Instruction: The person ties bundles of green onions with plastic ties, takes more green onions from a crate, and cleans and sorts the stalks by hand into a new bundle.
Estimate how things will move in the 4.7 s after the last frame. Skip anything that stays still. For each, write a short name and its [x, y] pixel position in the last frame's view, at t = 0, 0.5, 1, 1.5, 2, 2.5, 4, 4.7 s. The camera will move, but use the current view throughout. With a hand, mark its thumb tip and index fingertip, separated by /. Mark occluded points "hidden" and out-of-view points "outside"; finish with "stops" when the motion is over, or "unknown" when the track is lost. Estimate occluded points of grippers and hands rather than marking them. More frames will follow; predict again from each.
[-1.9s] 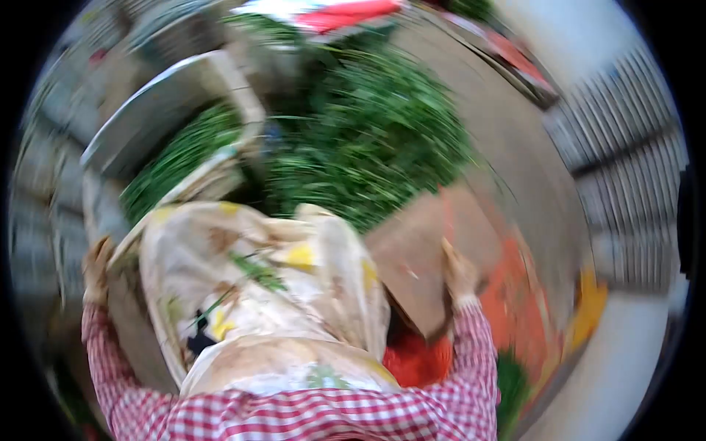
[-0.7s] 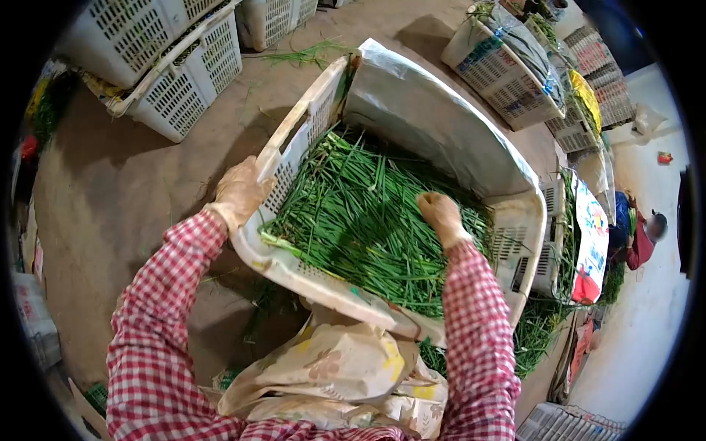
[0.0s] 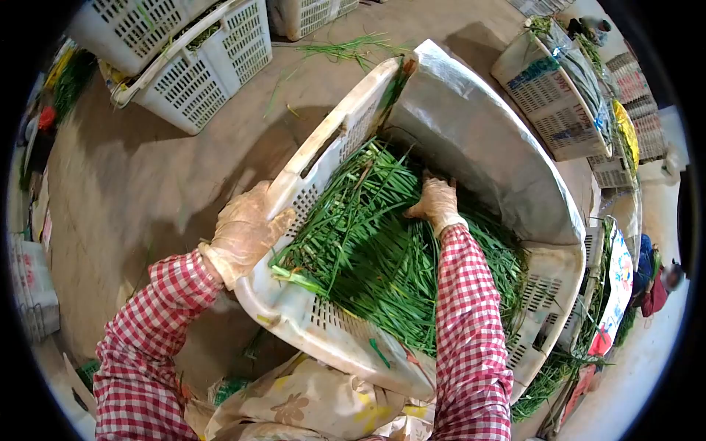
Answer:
white plastic crate with liner: [414, 220] [419, 225] [413, 229] [447, 229] stops
large bunch of green onions: [425, 204] [420, 217] [413, 203] [494, 224] [519, 249] hidden outside outside
left hand: [291, 214]/[277, 198] [285, 213]/[276, 196] [290, 216]/[277, 195] [451, 176]/[444, 182] [526, 217]/[532, 208] outside outside outside
right hand: [407, 219]/[432, 172] [392, 237]/[425, 196] [403, 242]/[433, 204] [471, 248]/[475, 236] [493, 267]/[499, 246] unknown

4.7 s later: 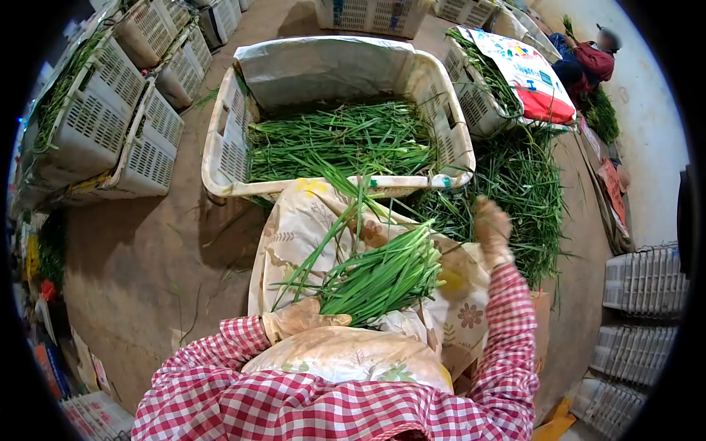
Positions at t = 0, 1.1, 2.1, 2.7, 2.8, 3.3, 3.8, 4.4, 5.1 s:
large bunch of green onions: [370, 281] [370, 279] [376, 279] [378, 295] [383, 299] [352, 256] [370, 244] stops
few loose green onion stalks: [347, 198] [361, 199] [371, 206] [414, 186] [435, 189] [575, 179] [559, 255] [607, 358] [525, 321]
left hand: [350, 325]/[357, 301] [353, 319]/[357, 300] [359, 313]/[360, 296] [352, 315]/[371, 278] [349, 314]/[373, 286] [319, 287]/[324, 270] [320, 265]/[328, 260] [328, 258]/[336, 254] [327, 281]/[331, 251]
right hand: [484, 197]/[486, 210] [454, 187]/[450, 192] [419, 216]/[415, 217] [508, 165]/[496, 171] [523, 163]/[510, 169] [639, 193]/[629, 180] [642, 263]/[643, 245] [597, 293]/[602, 292] [488, 265]/[485, 238]

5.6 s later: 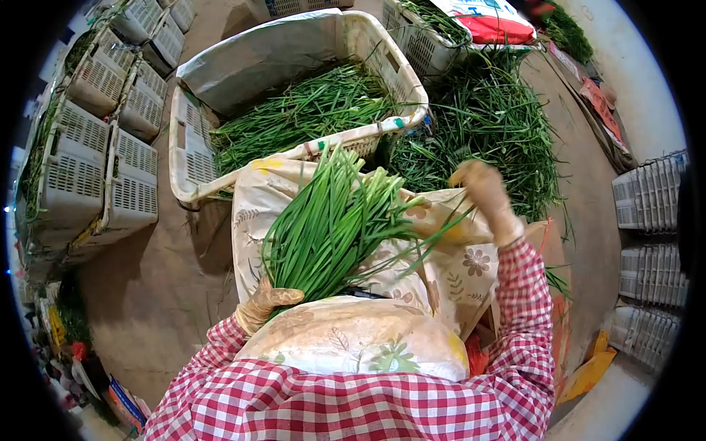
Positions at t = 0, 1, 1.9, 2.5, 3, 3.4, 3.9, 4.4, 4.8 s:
large bunch of green onions: [325, 234] [320, 227] [305, 233] [315, 232] [358, 224] [343, 226] [330, 236] [308, 237] [308, 241]
left hand: [300, 298]/[298, 257] [283, 301]/[289, 271] [265, 291]/[297, 264] [290, 305]/[286, 256] [311, 287]/[321, 237] [290, 270]/[310, 230] [296, 299]/[308, 266] [279, 292]/[294, 263] [273, 312]/[294, 270]
right hand: [461, 173]/[457, 176] [380, 215]/[390, 187] [433, 181]/[442, 140] [487, 172]/[477, 164] [381, 190]/[346, 185] [384, 170]/[354, 164] [463, 89]/[464, 72] [366, 197]/[368, 191] [419, 129]/[423, 124]

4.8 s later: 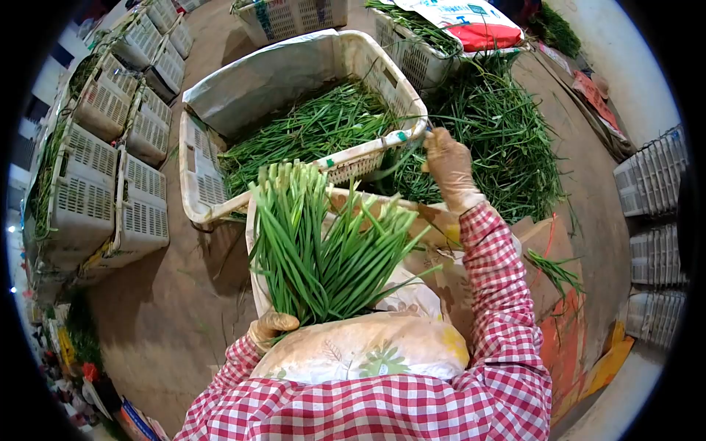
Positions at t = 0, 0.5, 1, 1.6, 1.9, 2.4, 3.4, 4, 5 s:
large bunch of green onions: [322, 254] [307, 253] [310, 259] [312, 255] [308, 256] [311, 255] [330, 245] [348, 252] [333, 258]
left hand: [292, 322]/[310, 282] [278, 309]/[301, 273] [268, 307]/[295, 286] [269, 308]/[297, 286] [268, 307]/[294, 285] [272, 312]/[298, 276] [319, 311]/[318, 270] [323, 309]/[323, 280] [306, 297]/[316, 279]
right hand: [419, 141]/[424, 136] [374, 222]/[383, 206] [479, 144]/[480, 126] [413, 180]/[399, 172] [377, 205]/[377, 194] [439, 180]/[443, 151] [370, 222]/[362, 194] [383, 187]/[371, 177] [443, 131]/[437, 114]

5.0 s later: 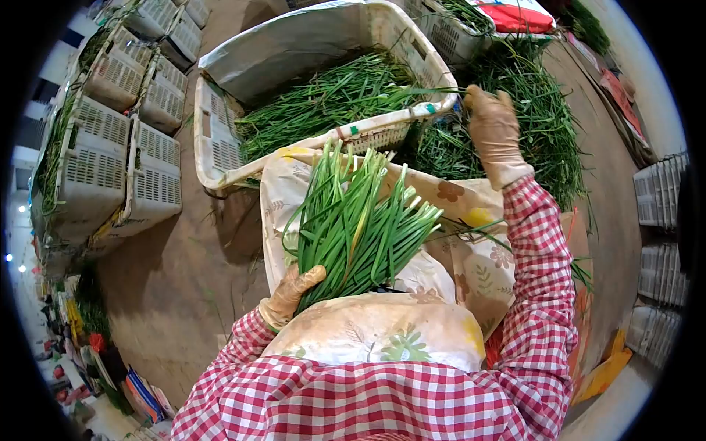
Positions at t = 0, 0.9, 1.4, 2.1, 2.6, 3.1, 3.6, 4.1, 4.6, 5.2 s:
large bunch of green onions: [353, 229] [352, 230] [365, 237] [373, 234] [381, 235] [383, 245] [331, 228] [312, 218] [327, 216] [352, 221]
left hand: [323, 270]/[333, 250] [326, 278]/[329, 248] [341, 288]/[342, 260] [326, 297]/[334, 270] [330, 295]/[349, 257] [350, 288]/[352, 248] [282, 261]/[315, 247] [255, 250]/[298, 218] [263, 267]/[306, 231] [291, 281]/[323, 244]
right hand: [475, 107]/[471, 89] [443, 118]/[435, 111] [389, 190]/[385, 183] [412, 138]/[411, 128] [502, 62]/[501, 55] [399, 210]/[405, 202] [497, 67]/[496, 61] [434, 175]/[420, 173] [387, 238]/[368, 218] [397, 169]/[380, 155]

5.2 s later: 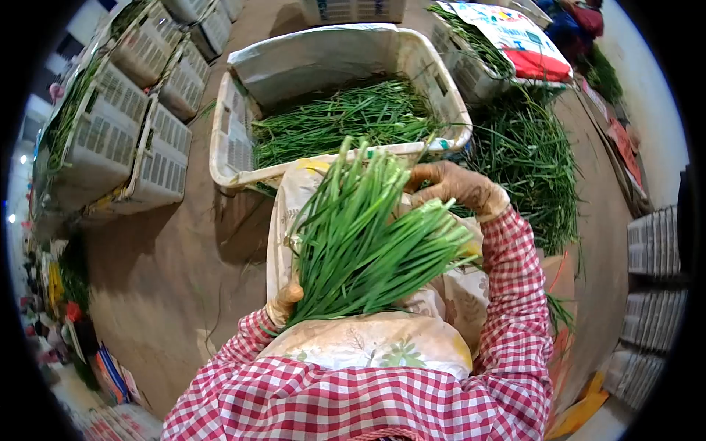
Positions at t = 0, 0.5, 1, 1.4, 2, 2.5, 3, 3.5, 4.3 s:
large bunch of green onions: [359, 243] [365, 242] [371, 253] [376, 248] [382, 263] [382, 252] [379, 205] [465, 201] [488, 249]
left hand: [295, 290]/[327, 259] [333, 289]/[346, 262] [340, 289]/[352, 266] [348, 288]/[357, 270] [357, 290]/[362, 273] [346, 292]/[357, 266] [383, 242]/[378, 207] [456, 302]/[463, 243] [471, 237]/[462, 253]
right hand: [410, 202]/[395, 187] [479, 135]/[491, 113] [386, 216]/[383, 209] [411, 176]/[406, 180] [376, 233]/[376, 217] [465, 141]/[468, 133] [391, 248]/[382, 237] [468, 211]/[451, 208] [497, 265]/[477, 260]

